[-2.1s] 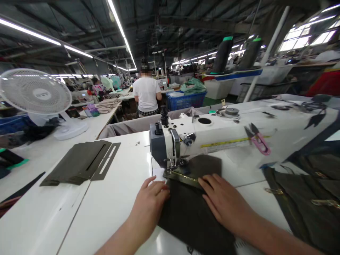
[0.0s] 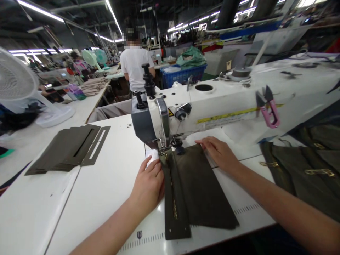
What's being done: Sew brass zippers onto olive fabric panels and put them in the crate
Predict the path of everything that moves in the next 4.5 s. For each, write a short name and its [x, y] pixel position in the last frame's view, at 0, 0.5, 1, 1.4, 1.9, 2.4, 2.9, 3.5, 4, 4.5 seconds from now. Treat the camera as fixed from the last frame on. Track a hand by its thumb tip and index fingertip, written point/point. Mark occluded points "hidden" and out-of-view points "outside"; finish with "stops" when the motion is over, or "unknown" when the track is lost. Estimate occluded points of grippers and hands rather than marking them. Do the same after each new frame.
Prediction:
olive zipper panel with slotted facing: [195, 188] [196, 189] [196, 186] [192, 189] [193, 188] [191, 180] [192, 180] [193, 173] [189, 163] [184, 159]
left hand: [163, 180]/[169, 174] [164, 183]/[170, 172] [165, 181]/[169, 173] [159, 182]/[164, 164] [161, 181]/[171, 167] [161, 175]/[168, 164] [164, 191]/[171, 184] [167, 186]/[171, 178] [165, 169]/[170, 165] [160, 175]/[168, 163]
right hand: [201, 142]/[195, 143] [192, 145]/[198, 146] [193, 140]/[196, 138] [176, 162]/[173, 156] [173, 169]/[167, 158] [172, 166]/[166, 161] [180, 211]/[173, 194] [184, 203]/[172, 193] [178, 184]/[168, 176] [171, 164]/[172, 157]

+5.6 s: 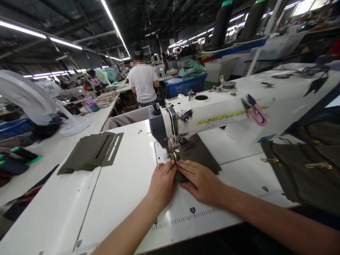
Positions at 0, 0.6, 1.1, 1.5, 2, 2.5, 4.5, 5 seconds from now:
olive zipper panel with slotted facing: [192, 157] [195, 151] [190, 148] [190, 152] [186, 147] [186, 150] [201, 172] [206, 166]
left hand: [171, 176]/[179, 167] [170, 166]/[177, 161] [173, 164]/[171, 165] [171, 164]/[174, 163] [171, 163]/[174, 162] [172, 161]/[174, 160] [189, 193]/[187, 193] [223, 196]/[215, 166]
right hand: [183, 184]/[177, 169] [181, 168]/[174, 160] [179, 162]/[178, 163] [181, 166]/[176, 161] [179, 159]/[175, 158] [179, 159]/[176, 158] unknown

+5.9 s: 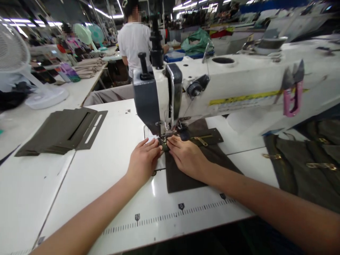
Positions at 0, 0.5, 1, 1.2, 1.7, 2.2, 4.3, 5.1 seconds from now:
olive fabric panel with brass zipper: [323, 170] [323, 170] [323, 170] [323, 170] [323, 170] [323, 170] [323, 170] outside
right hand: [171, 150]/[165, 146] [172, 149]/[166, 144] [171, 146]/[165, 146] [170, 145]/[165, 146] [171, 144]/[166, 147] [170, 144]/[165, 146] [288, 199]/[275, 189] unknown

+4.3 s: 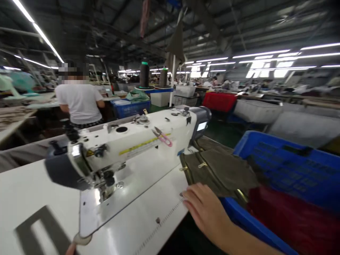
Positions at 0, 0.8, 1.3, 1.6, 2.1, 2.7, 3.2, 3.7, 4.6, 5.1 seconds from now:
olive fabric panel with brass zipper: [223, 172] [213, 159] outside [167, 223] [153, 230] [159, 223] [165, 213] [163, 208] [155, 218] [158, 209]
right hand: [187, 201]/[182, 198] [219, 169]/[218, 174] outside [142, 209]/[143, 207] [147, 205]/[158, 212] [151, 197]/[155, 190] [153, 184]/[159, 183] [149, 169]/[152, 176] [135, 209]/[129, 194] [133, 213]/[127, 192]

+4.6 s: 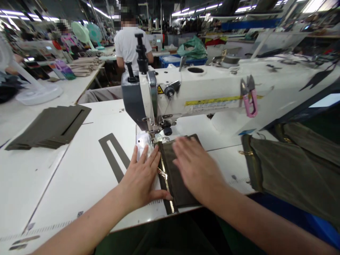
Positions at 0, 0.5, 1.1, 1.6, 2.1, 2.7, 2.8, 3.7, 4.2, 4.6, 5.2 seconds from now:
olive fabric panel with brass zipper: [183, 174] [188, 175] [186, 177] [181, 173] [183, 177] [183, 179] [184, 179] [183, 176] [185, 179] [183, 179] [179, 166]
olive slotted facing strip: [115, 156] [115, 156] [115, 156] [132, 189] [125, 183] [161, 184] [161, 184] [149, 183] [157, 189] [160, 187] [161, 175]
right hand: [179, 161]/[174, 147] [176, 163]/[173, 145] [172, 169]/[165, 153] [163, 165]/[154, 151] [163, 169]/[157, 154] [166, 172]/[156, 158] [166, 170]/[156, 155] [158, 165]/[154, 148] [161, 172]/[156, 153] [164, 172]/[153, 156] [165, 159]/[155, 147]

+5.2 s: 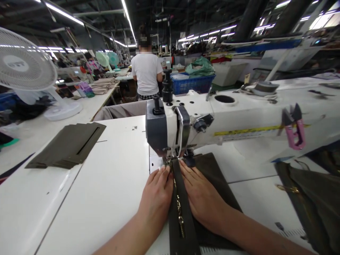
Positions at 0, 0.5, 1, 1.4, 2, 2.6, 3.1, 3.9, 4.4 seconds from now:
olive fabric panel with brass zipper: [205, 202] [203, 200] [205, 201] [203, 201] [199, 186] [205, 192] [203, 179] [197, 170] [196, 170]
olive slotted facing strip: [180, 209] [181, 212] [181, 208] [180, 207] [178, 195] [179, 189] [178, 180] [173, 167] [170, 167]
left hand: [170, 182]/[175, 175] [171, 183]/[175, 176] [172, 183]/[176, 177] [171, 181]/[175, 176] [167, 176]/[173, 172] [169, 199]/[177, 192] [169, 186]/[176, 181] [163, 175]/[171, 169] [175, 200]/[178, 188]
right hand: [185, 189]/[173, 172] [186, 190]/[174, 173] [184, 190]/[174, 171] [182, 188]/[173, 170] [180, 202]/[173, 183] [189, 241]/[177, 226] [187, 220]/[175, 209] [178, 186]/[173, 180] [175, 163]/[174, 165]

